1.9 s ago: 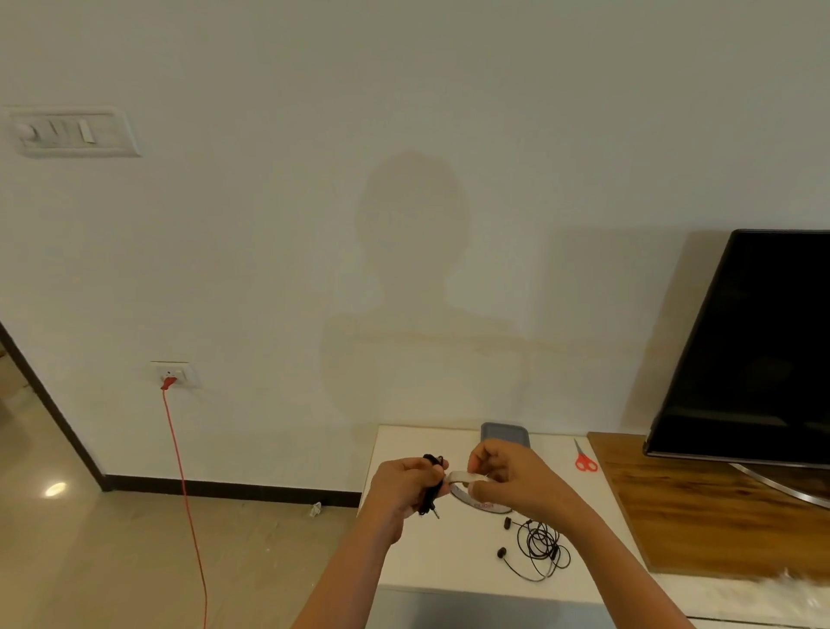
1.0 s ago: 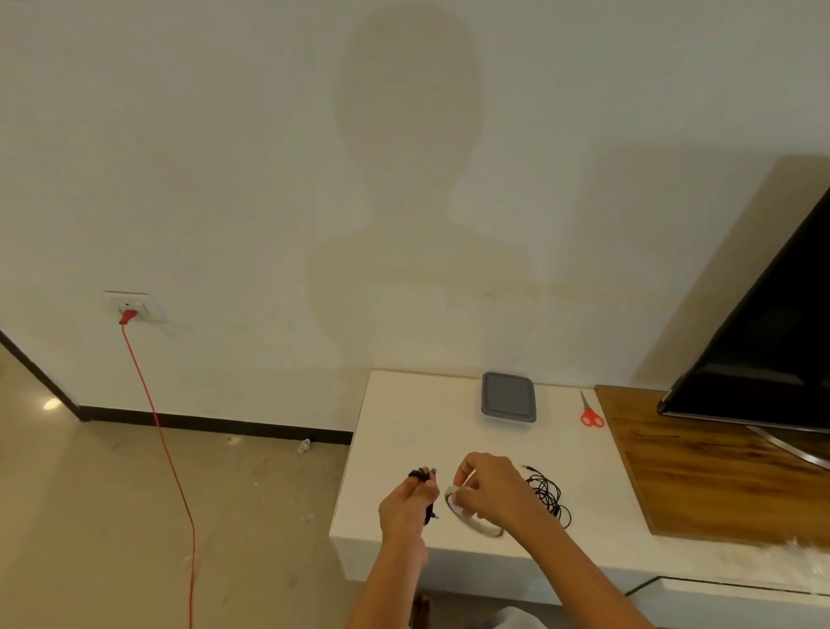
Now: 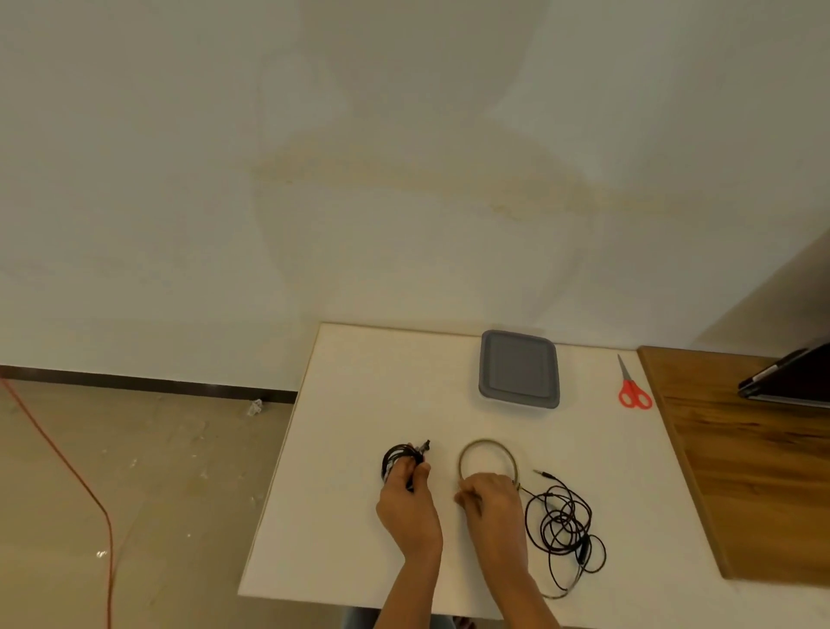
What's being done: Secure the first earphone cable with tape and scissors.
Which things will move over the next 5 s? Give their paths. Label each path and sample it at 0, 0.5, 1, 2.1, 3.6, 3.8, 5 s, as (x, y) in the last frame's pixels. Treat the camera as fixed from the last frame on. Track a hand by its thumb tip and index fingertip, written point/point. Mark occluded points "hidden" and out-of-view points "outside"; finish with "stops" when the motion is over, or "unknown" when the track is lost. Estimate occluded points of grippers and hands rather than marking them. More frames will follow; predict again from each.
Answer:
coiled black earphones: (403, 462) (402, 464) (398, 468) (395, 464) (385, 510) (382, 562) outside
red-handled scissors: (632, 388) (630, 388) (624, 527) (441, 509) (439, 576) stops
left hand: (423, 466)/(421, 459) (421, 465)/(424, 458) (420, 469)/(420, 460) (418, 468)/(413, 458) (408, 516)/(400, 479) (415, 569)/(408, 511) outside
right hand: (456, 505)/(455, 503) (621, 420)/(628, 407) (603, 539)/(630, 552) (439, 489)/(425, 524) (417, 547)/(400, 518) (427, 608)/(403, 568) outside

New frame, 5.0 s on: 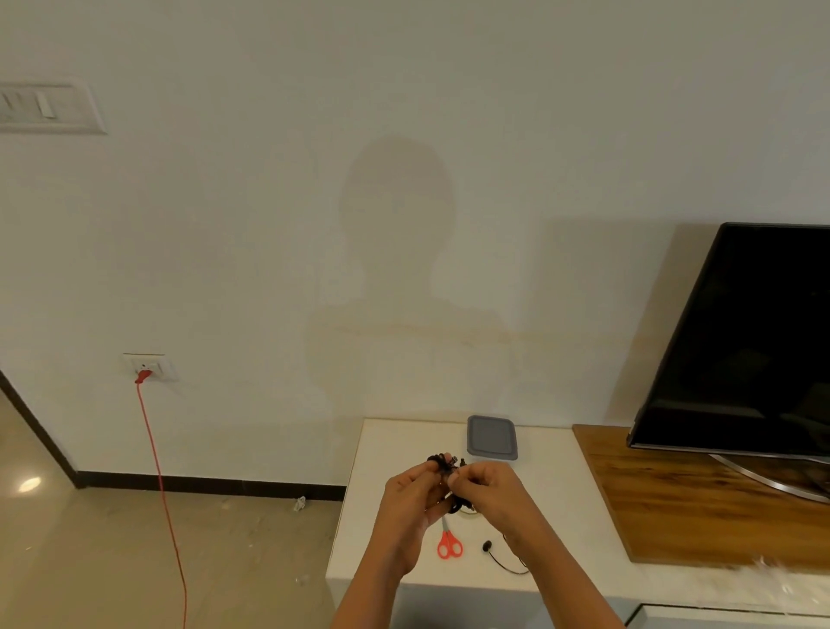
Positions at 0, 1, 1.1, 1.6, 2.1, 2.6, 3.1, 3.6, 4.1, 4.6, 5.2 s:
coiled black earphones: (449, 479) (453, 482) (453, 483) (455, 488) (453, 488) (449, 502) (442, 504) (420, 509) (405, 509) (401, 523) (402, 511)
left hand: (439, 472)/(454, 461) (454, 483)/(459, 464) (454, 483)/(458, 464) (452, 485)/(455, 464) (452, 489)/(453, 461) (449, 497)/(453, 476) (431, 494)/(442, 490) (425, 496)/(429, 495) (406, 501)/(404, 505) (403, 515)/(383, 514) (431, 503)/(414, 484)
right hand: (448, 475)/(442, 486) (454, 479)/(449, 481) (455, 483)/(449, 482) (462, 477)/(451, 489) (450, 481)/(450, 496) (451, 491)/(445, 508) (424, 508)/(432, 522) (427, 502)/(425, 516) (419, 525)/(414, 513) (417, 549)/(405, 527) (458, 529)/(465, 524)

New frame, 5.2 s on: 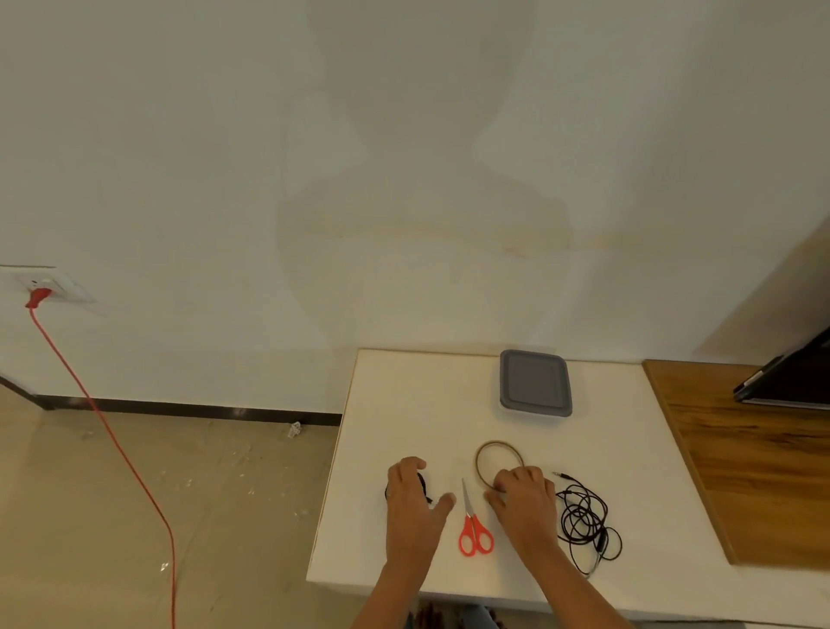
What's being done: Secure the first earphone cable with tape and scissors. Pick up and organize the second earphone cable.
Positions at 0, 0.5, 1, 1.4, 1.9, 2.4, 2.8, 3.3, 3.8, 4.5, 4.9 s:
black earphones with inline remote: (584, 521) (576, 518) (580, 511) (558, 456) outside outside outside (806, 541) (745, 507) (802, 424) hidden
left hand: (453, 494)/(427, 465) (479, 535)/(464, 514) (569, 493)/(572, 491) (367, 399)/(375, 420) (716, 559)/outside (240, 624)/outside (560, 591)/outside (383, 608)/outside (265, 619)/outside outside (517, 576)/(491, 427)
right hand: (487, 509)/(496, 504) (569, 535)/(579, 515) (606, 469)/(599, 469) outside outside/(657, 512) outside outside/(672, 459) outside outside unknown

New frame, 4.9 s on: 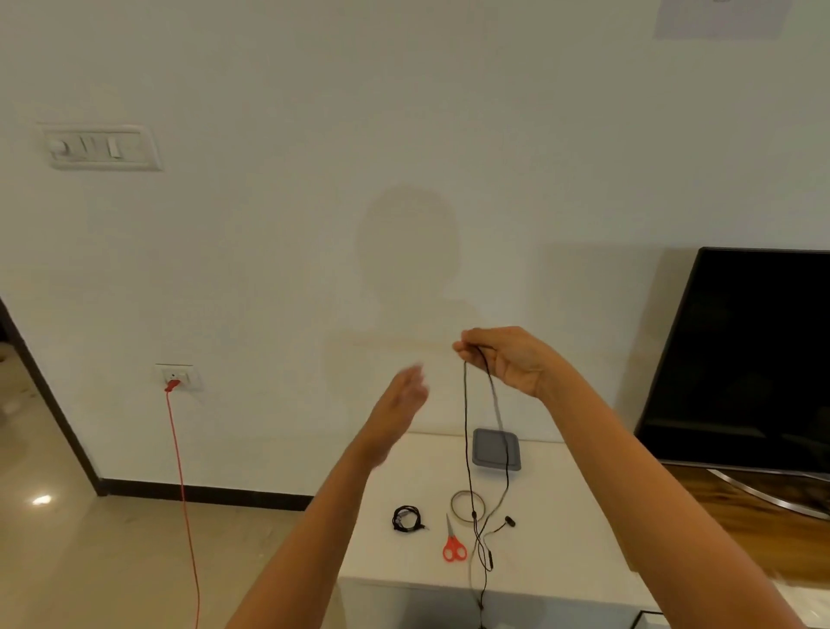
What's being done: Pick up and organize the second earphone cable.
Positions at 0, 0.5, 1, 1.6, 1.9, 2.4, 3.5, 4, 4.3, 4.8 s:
black earphones with inline remote: (481, 376) (470, 355) (455, 370) (474, 350) (475, 347) (481, 340) (524, 312) (516, 347) (508, 347) (505, 333)
left hand: (435, 391)/(434, 377) (417, 378)/(425, 400) (415, 384)/(424, 404) (422, 408)/(423, 409) (423, 412)/(429, 408) (423, 399)/(427, 418) (374, 467)/(378, 508) unknown
right hand: (464, 337)/(457, 341) (519, 330)/(517, 320) (475, 356)/(478, 372) (503, 327)/(500, 338) (505, 323)/(503, 335) (509, 315)/(504, 325) (579, 266)/(577, 270) (551, 287)/(543, 294) (519, 305)/(523, 317) (523, 327)/(516, 316)

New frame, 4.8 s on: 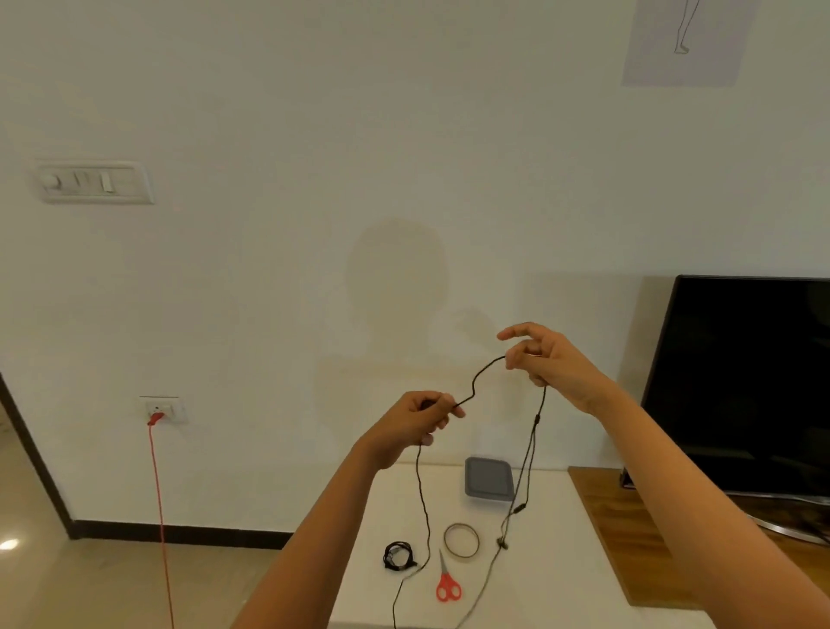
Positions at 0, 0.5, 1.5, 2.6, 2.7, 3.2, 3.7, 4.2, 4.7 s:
black earphones with inline remote: (493, 362) (487, 390) (477, 460) (472, 400) (445, 430) (426, 412) (430, 429) (412, 429) (426, 409)
left hand: (446, 396)/(458, 415) (385, 391)/(391, 406) (439, 394)/(443, 419) (416, 374)/(429, 386) (413, 365)/(429, 374) (415, 395)/(430, 409) (433, 415)/(446, 433) (421, 398)/(431, 408) (421, 379)/(434, 392)
right hand: (510, 356)/(503, 345) (567, 371)/(558, 362) (454, 403)/(440, 407) (480, 412)/(467, 417) (454, 439)/(445, 450) (453, 388)/(451, 415) (469, 374)/(455, 381) (428, 455)/(439, 493) (445, 420)/(435, 430)

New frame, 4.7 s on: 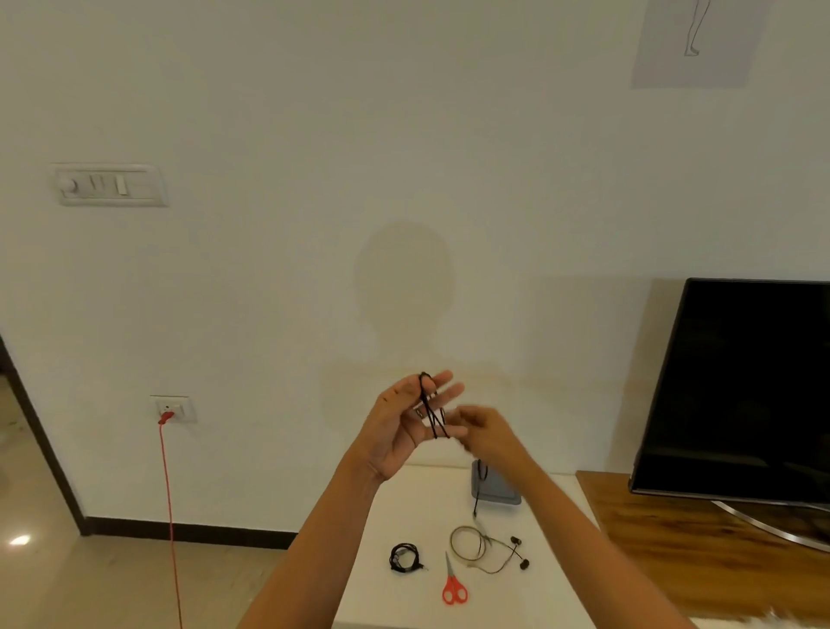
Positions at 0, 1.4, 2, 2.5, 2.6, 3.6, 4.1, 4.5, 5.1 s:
black earphones with inline remote: (433, 410) (413, 397) (423, 406) (417, 410) (421, 423) (409, 422) (422, 445) (431, 433) (430, 427)
left hand: (429, 380)/(442, 393) (409, 367)/(420, 379) (425, 379)/(432, 398) (423, 385)/(434, 400) (425, 395)/(438, 414) (413, 393)/(427, 409) (433, 409)/(446, 434) (417, 397)/(422, 413) (409, 402)/(417, 417)
right hand: (452, 421)/(443, 431) (435, 440)/(435, 486) (442, 384)/(433, 406) (423, 454)/(421, 483) (428, 445)/(427, 467) (421, 451)/(428, 492) (440, 406)/(447, 406) (443, 417)/(428, 423) (451, 408)/(439, 428)

